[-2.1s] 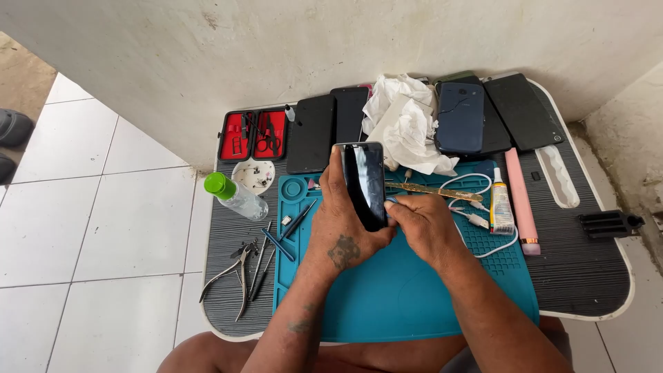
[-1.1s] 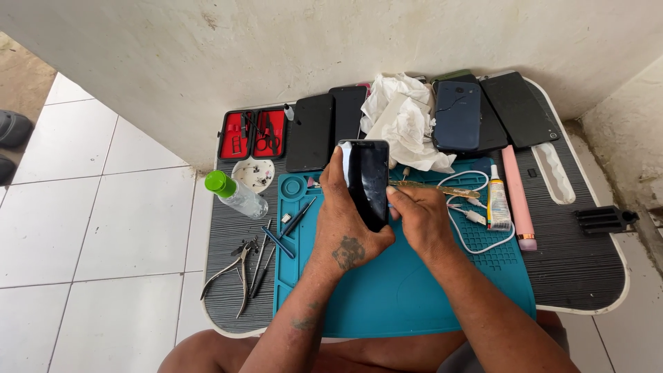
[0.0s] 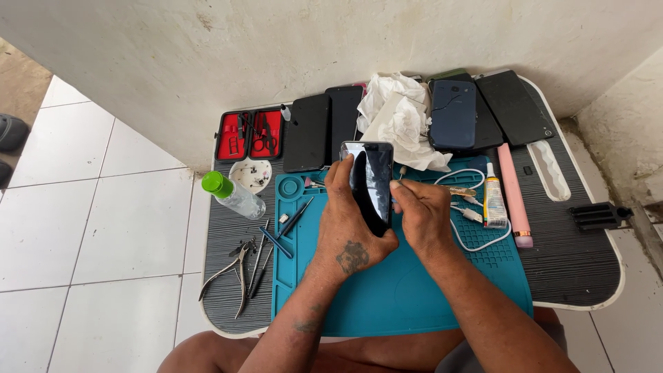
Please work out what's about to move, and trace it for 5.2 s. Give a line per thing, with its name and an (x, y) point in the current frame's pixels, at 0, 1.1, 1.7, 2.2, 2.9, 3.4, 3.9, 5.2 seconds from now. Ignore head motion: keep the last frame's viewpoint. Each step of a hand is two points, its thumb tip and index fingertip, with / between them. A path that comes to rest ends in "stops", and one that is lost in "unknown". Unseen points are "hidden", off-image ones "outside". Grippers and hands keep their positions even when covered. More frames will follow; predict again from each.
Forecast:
silver-backed smartphone with yellow tape: (369, 186) (367, 180) (367, 171) (351, 172) (335, 168) (361, 170) (388, 185) (375, 181)
blue plastic pry pick: hidden (395, 183) (398, 172) (382, 178) (357, 166) (389, 174) (407, 200) (398, 196)
left hand: (388, 234)/(352, 156) (381, 215)/(344, 152) (389, 200)/(335, 143) (378, 185)/(305, 153) (367, 182)/(284, 150) (388, 194)/(332, 134) (393, 218)/(373, 150) (380, 213)/(351, 151)
right hand: (394, 185)/(400, 215) (397, 188)/(411, 211) (401, 174)/(402, 195) (384, 177)/(386, 189) (372, 168)/(383, 186) (395, 182)/(410, 198) (409, 206)/(409, 225) (400, 187)/(411, 209)

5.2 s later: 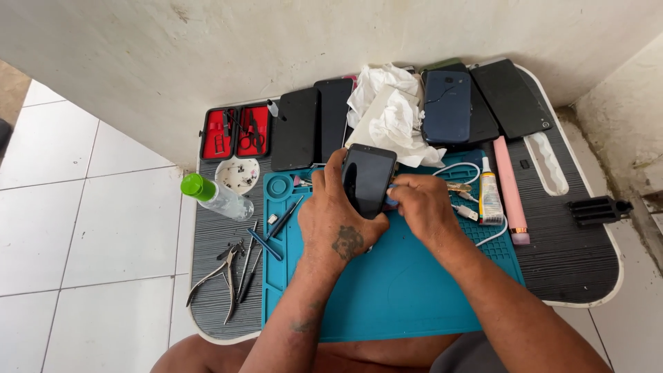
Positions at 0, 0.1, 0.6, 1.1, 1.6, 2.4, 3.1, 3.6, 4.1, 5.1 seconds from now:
silver-backed smartphone with yellow tape: (367, 181) (367, 181) (367, 179) (367, 181) (364, 178) (359, 176) (354, 175) (356, 175) stops
blue plastic pry pick: (392, 196) (393, 194) (394, 193) (393, 193) (391, 188) (387, 178) (383, 180) (385, 178) (385, 188) (386, 188)
left hand: (373, 214)/(341, 149) (373, 213)/(342, 150) (373, 212)/(341, 149) (372, 212)/(341, 150) (374, 211)/(335, 150) (371, 210)/(328, 153) (375, 199)/(317, 153) (375, 205)/(322, 152) (373, 207)/(325, 156) (376, 209)/(329, 156)
right hand: (393, 186)/(405, 209) (395, 186)/(403, 207) (396, 187)/(397, 203) (396, 182)/(401, 198) (392, 178)/(407, 195) (392, 181)/(405, 200) (384, 182)/(400, 203) (386, 178)/(395, 203) (383, 180)/(385, 198) (388, 180)/(390, 201)

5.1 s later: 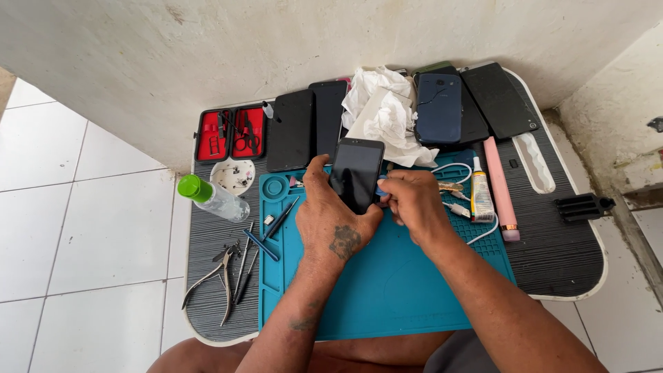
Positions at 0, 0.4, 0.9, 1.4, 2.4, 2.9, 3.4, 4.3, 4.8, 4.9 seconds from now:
silver-backed smartphone with yellow tape: (356, 176) (358, 176) (353, 175) (353, 175) (353, 176) (353, 174) (354, 174) (355, 177) (342, 174) (343, 176)
blue plastic pry pick: (381, 189) (388, 177) (382, 171) (381, 167) (382, 173) (381, 168) (383, 168) (382, 176) (383, 177) (392, 169)
left hand: (371, 209)/(324, 157) (371, 209)/(324, 157) (369, 205)/(323, 159) (370, 203)/(324, 159) (373, 203)/(318, 155) (374, 203)/(323, 156) (374, 205)/(326, 155) (374, 203)/(321, 156) (362, 193)/(305, 150) (358, 194)/(313, 151)
right hand: (383, 181)/(384, 201) (391, 172)/(409, 199) (385, 175)/(395, 199) (383, 169)/(389, 193) (384, 179)/(398, 207) (384, 175)/(386, 197) (384, 178)/(383, 195) (382, 176)/(395, 200) (385, 181)/(407, 207) (394, 174)/(402, 196)

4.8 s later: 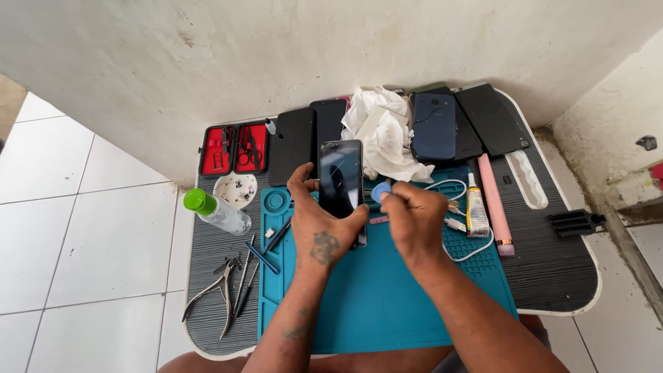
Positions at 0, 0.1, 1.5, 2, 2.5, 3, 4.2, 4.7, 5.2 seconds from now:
silver-backed smartphone with yellow tape: (342, 190) (343, 192) (365, 215) (377, 227) (387, 223) (374, 211) (402, 238) (409, 240) (403, 236)
blue plastic pry pick: (381, 193) (390, 185) (396, 168) (399, 170) (399, 162) (391, 163) (393, 175) (389, 178) (384, 179)
left hand: (361, 208)/(307, 167) (358, 209)/(314, 167) (344, 221)/(361, 193) (377, 241)/(376, 191) (400, 247)/(372, 187) (391, 236)/(348, 176) (394, 251)/(381, 215) (403, 247)/(407, 236) (395, 243)/(404, 233)
right hand: (383, 196)/(404, 222) (392, 190)/(400, 211) (399, 165)/(393, 158) (406, 169)/(386, 169) (400, 161)/(392, 174) (397, 168)/(403, 181) (396, 177)/(387, 190) (394, 180)/(384, 194) (389, 181)/(381, 194)

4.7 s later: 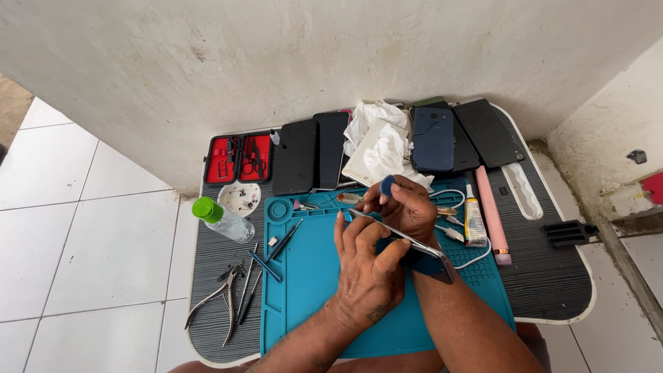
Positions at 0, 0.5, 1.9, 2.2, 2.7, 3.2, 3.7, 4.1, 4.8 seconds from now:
silver-backed smartphone with yellow tape: (408, 247) (402, 243) (352, 210) (353, 212) (353, 213) (352, 219) (355, 228) (354, 230) (355, 224)
blue plastic pry pick: (388, 186) (384, 188) (389, 187) (387, 189) (383, 192) (381, 196) (379, 205) (373, 208) (378, 197)
left hand: (403, 253)/(407, 243) (395, 250)/(404, 240) (326, 216)/(349, 201) (326, 216)/(344, 204) (327, 212)/(343, 182) (342, 208)/(349, 192) (345, 202)/(358, 188) (346, 209)/(364, 194) (339, 206)/(349, 183)
right hand: (394, 189)/(384, 202) (389, 190)/(381, 202) (394, 186)/(390, 197) (391, 191)/(388, 201) (389, 190)/(386, 195) (385, 194)/(382, 197) (379, 204)/(374, 195) (373, 204)/(369, 207) (379, 196)/(376, 195)

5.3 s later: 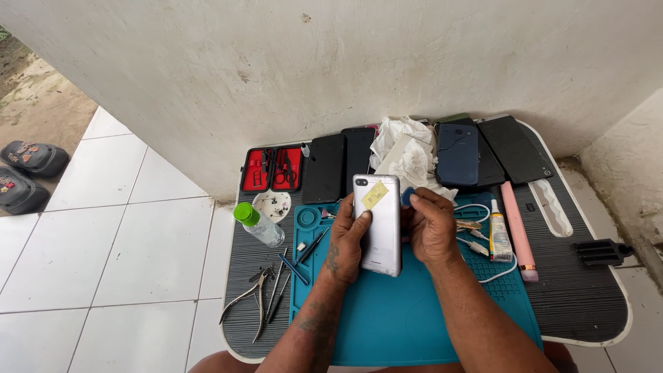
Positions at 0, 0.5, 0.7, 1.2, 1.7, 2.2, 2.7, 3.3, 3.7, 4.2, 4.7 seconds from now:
silver-backed smartphone with yellow tape: (378, 225) (378, 223) (381, 226) (389, 240) (397, 246) (409, 252) (416, 253) (414, 255) (411, 242) (411, 240) (398, 236)
blue plastic pry pick: (408, 197) (405, 199) (404, 198) (400, 201) (400, 203) (399, 208) (398, 210) (401, 211) (405, 199) (409, 196) (409, 195)
left hand: (364, 209)/(363, 188) (372, 212)/(367, 199) (375, 216)/(369, 201) (359, 210)/(373, 209) (365, 220)/(377, 216) (388, 238)/(381, 214) (402, 241)/(386, 218) (394, 243)/(384, 221) (381, 230)/(383, 214) (391, 238)/(384, 220) (368, 222)/(379, 219)
right hand: (409, 200)/(408, 204) (407, 201)/(404, 205) (405, 199)/(402, 206) (404, 201)/(402, 212) (403, 201)/(403, 210) (400, 203)/(400, 213) (399, 206)/(404, 220) (404, 206)/(409, 214) (407, 194)/(408, 208) (414, 192)/(412, 203) (414, 195)/(411, 203)

